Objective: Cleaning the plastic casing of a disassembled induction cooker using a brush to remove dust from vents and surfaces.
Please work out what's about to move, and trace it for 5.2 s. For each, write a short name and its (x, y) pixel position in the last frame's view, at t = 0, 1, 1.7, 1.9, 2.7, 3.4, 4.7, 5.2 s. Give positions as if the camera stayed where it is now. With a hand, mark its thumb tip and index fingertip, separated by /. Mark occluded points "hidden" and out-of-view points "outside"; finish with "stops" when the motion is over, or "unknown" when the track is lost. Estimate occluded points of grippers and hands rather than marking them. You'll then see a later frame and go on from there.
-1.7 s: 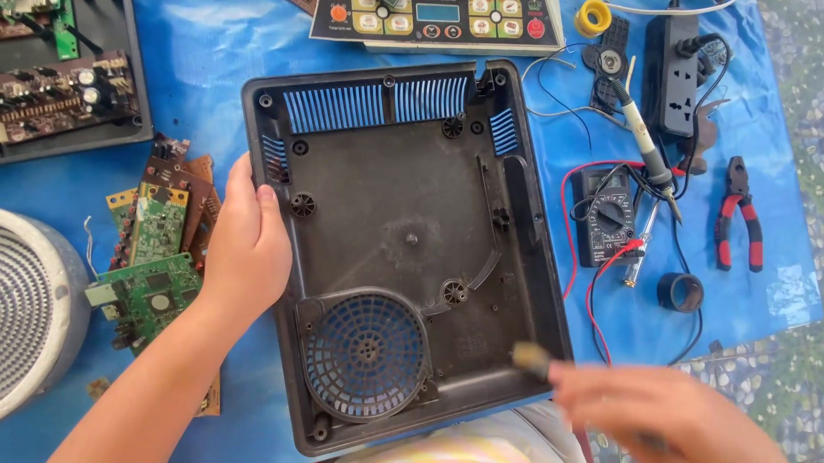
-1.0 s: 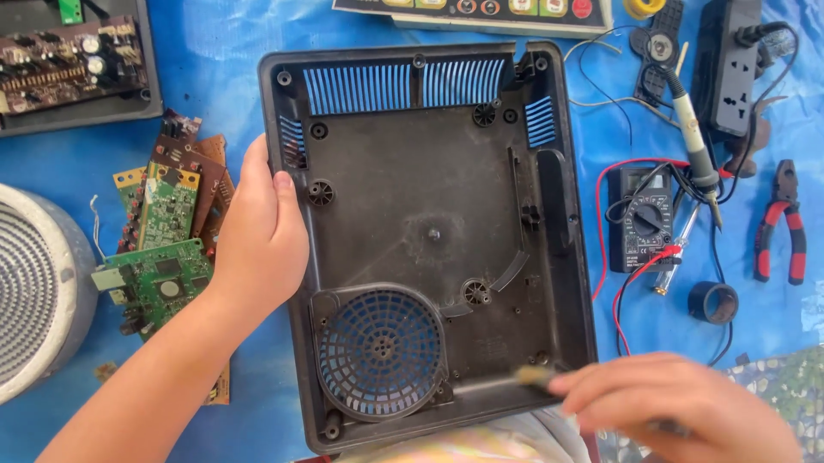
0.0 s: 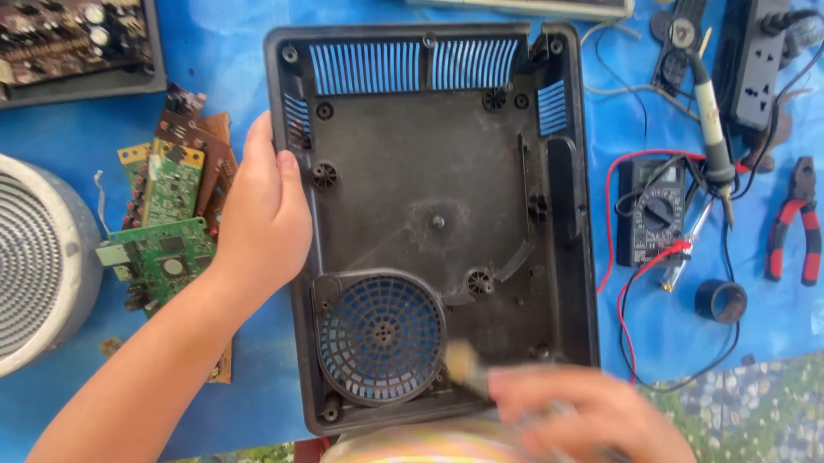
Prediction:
small black-handled paintbrush: (515, 399) (495, 403) (471, 394) (442, 402) (431, 426) (430, 351) (623, 326) (622, 322)
right hand: (570, 443)/(542, 435) (549, 443)/(516, 434) (502, 441)/(483, 437) (460, 458)/(431, 460) outside/(403, 457) (412, 366)/(390, 349) (620, 355)/(596, 332) (618, 318)/(599, 298)

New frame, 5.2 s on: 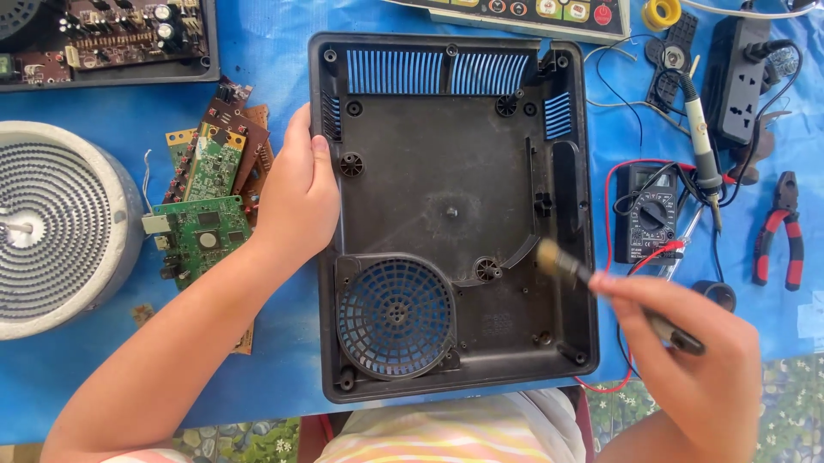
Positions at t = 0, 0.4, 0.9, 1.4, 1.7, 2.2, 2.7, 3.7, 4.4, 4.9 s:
small black-handled paintbrush: (618, 297) (601, 236) (593, 215) (576, 161) (583, 158) (559, 236) (545, 243) (581, 45) (596, 40) (523, 85)
right hand: (614, 294)/(598, 277) (613, 237)/(595, 226) (586, 200)/(568, 185) (566, 150)/(547, 142) (576, 152)/(551, 146) (542, 243)/(525, 228) (537, 221)/(521, 224) (565, 18)/(559, 49) (585, 0)/(573, 15) (495, 71)/(503, 74)

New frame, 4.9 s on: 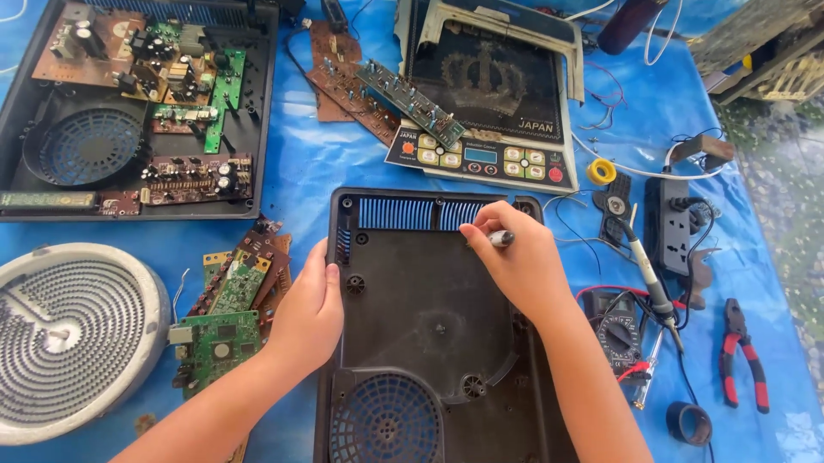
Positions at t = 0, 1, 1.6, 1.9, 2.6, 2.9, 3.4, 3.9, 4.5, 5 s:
black plastic cooker bottom casing: (444, 332) (440, 330) (441, 326) (440, 329) (440, 320) (443, 320) (441, 314) (440, 313) (440, 317) (441, 321)
small black-handled paintbrush: (492, 237) (493, 216) (477, 235) (438, 271) (383, 239) (384, 231) (378, 219) (387, 203) (409, 197) (415, 194)
right hand: (470, 226)/(477, 228) (489, 205)/(496, 214) (476, 240)/(466, 236) (434, 265)/(421, 268) (386, 226)/(383, 239) (385, 224)/(376, 226) (389, 223)/(376, 223) (390, 216)/(373, 194) (409, 201)/(411, 179) (415, 196)/(422, 185)

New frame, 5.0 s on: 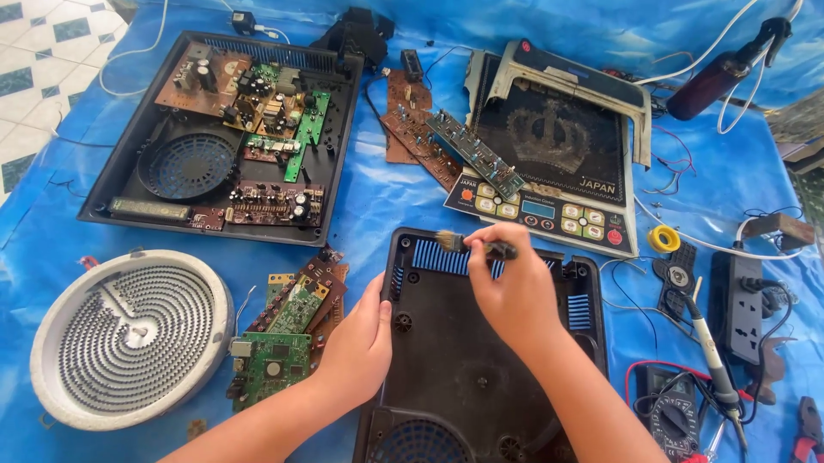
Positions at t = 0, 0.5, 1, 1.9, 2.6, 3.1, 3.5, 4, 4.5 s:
small black-handled paintbrush: (476, 246) (507, 246) (469, 258) (440, 293) (425, 294) (427, 299) (445, 282) (469, 272) (490, 270)
right hand: (476, 248)/(484, 238) (503, 241)/(511, 231) (469, 259)/(462, 257) (463, 326)/(443, 338) (451, 328)/(422, 331) (448, 322)/(411, 326) (439, 295)/(431, 309) (457, 272)/(438, 268) (479, 273)/(467, 284)

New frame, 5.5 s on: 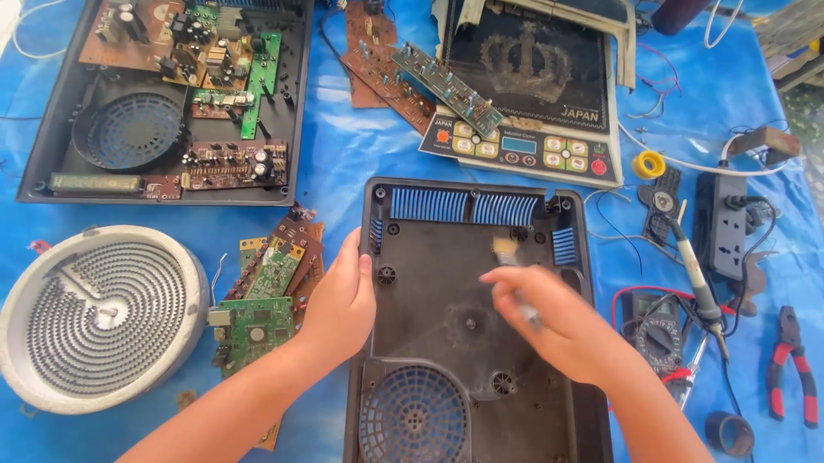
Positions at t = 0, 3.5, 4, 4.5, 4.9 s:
black plastic cooker bottom casing: (474, 327) (392, 313) (447, 341) (506, 368) (484, 341)
small black-handled paintbrush: (519, 286) hidden outside outside outside
left hand: (366, 257)/(361, 228) outside/(331, 413) (447, 462)/(401, 410) outside/(424, 405) (411, 450)/(418, 434)
right hand: (505, 303)/(483, 284) outside outside/(578, 458) unknown

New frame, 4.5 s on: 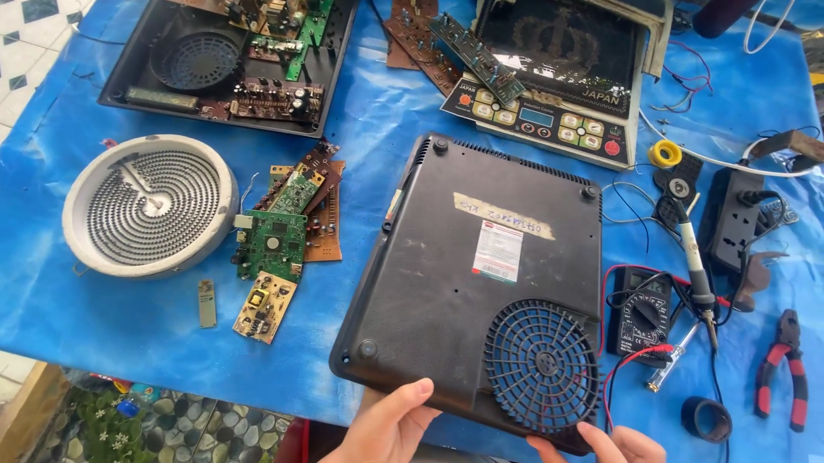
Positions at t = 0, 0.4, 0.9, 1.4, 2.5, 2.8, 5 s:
black plastic cooker bottom casing: (479, 286) (465, 266) (455, 267) (462, 265) stops
small black-handled paintbrush: (570, 447) (580, 445) (575, 452) outside (492, 400) (481, 375) (452, 358)
left hand: (428, 379)/(407, 332) (389, 365)/(398, 358) (401, 407)/(400, 438) (414, 404)/(421, 398) (407, 397)/(411, 384) (406, 405)/(409, 391) (335, 357)/(351, 345)

